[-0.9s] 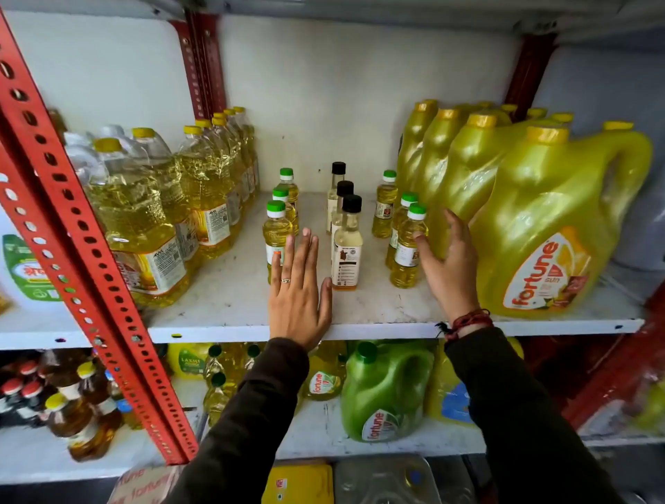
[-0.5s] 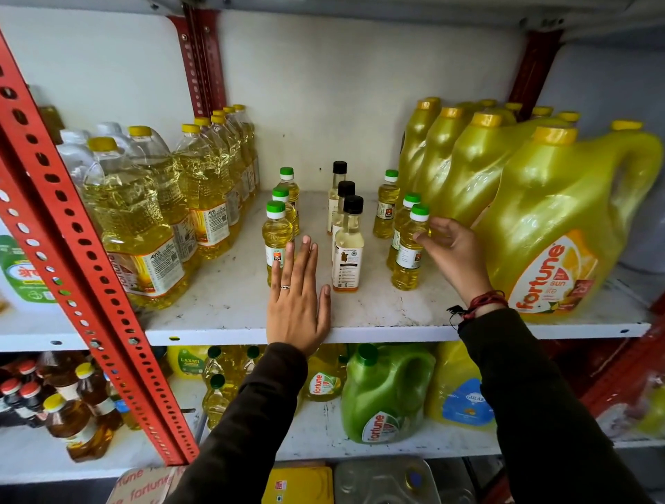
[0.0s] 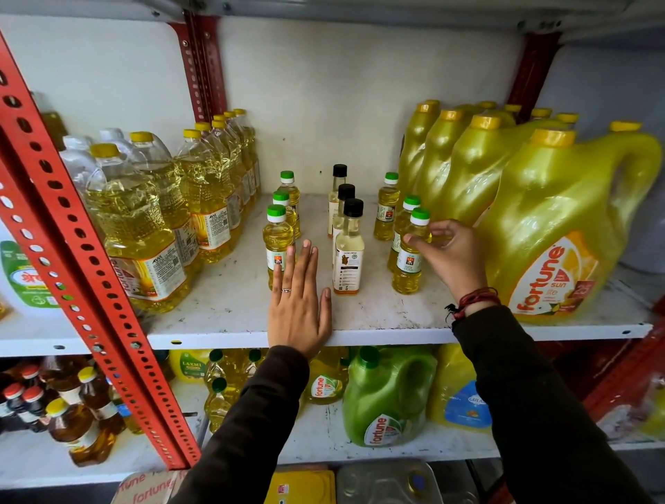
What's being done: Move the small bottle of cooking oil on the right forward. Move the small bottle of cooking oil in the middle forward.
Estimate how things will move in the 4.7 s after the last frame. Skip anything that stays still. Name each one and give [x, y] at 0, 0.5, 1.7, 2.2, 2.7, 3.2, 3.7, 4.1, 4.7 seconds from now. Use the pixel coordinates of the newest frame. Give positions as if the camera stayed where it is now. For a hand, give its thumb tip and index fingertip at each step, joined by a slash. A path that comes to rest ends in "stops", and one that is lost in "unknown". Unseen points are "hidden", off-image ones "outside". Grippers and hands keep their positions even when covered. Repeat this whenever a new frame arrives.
small green-capped oil bottle: [410, 255] [412, 255] [428, 281] [432, 285] [433, 279] stops
small black-capped oil bottle: [348, 253] [348, 253] [348, 253] [348, 253] [348, 253] [347, 252] [346, 254] [347, 255] [357, 280]
right hand: [407, 236]/[426, 227] [408, 239]/[420, 226] [415, 258]/[438, 247] [421, 262]/[446, 252] [412, 220]/[456, 188] [345, 235]/[355, 225] [331, 231]/[360, 220] [340, 231]/[349, 229] [348, 251]/[359, 246]

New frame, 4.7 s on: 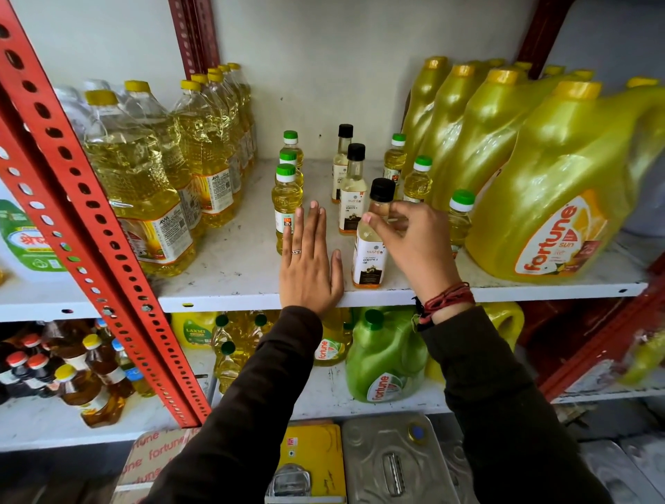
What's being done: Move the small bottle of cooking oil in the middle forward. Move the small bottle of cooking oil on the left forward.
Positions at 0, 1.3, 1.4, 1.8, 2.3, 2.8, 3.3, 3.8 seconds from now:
small green-capped oil bottle: [287, 209] [287, 209] [287, 209] [282, 215] [284, 216] [285, 217] [282, 244] [283, 244]
left hand: [335, 249]/[315, 209] [262, 246]/[245, 208] stops
right hand: [365, 210]/[373, 205] [281, 181]/[304, 160] [276, 188]/[292, 176] [264, 196]/[286, 189] [270, 199]/[284, 189] [265, 198]/[284, 191] [261, 221]/[278, 211] [260, 223]/[281, 211]

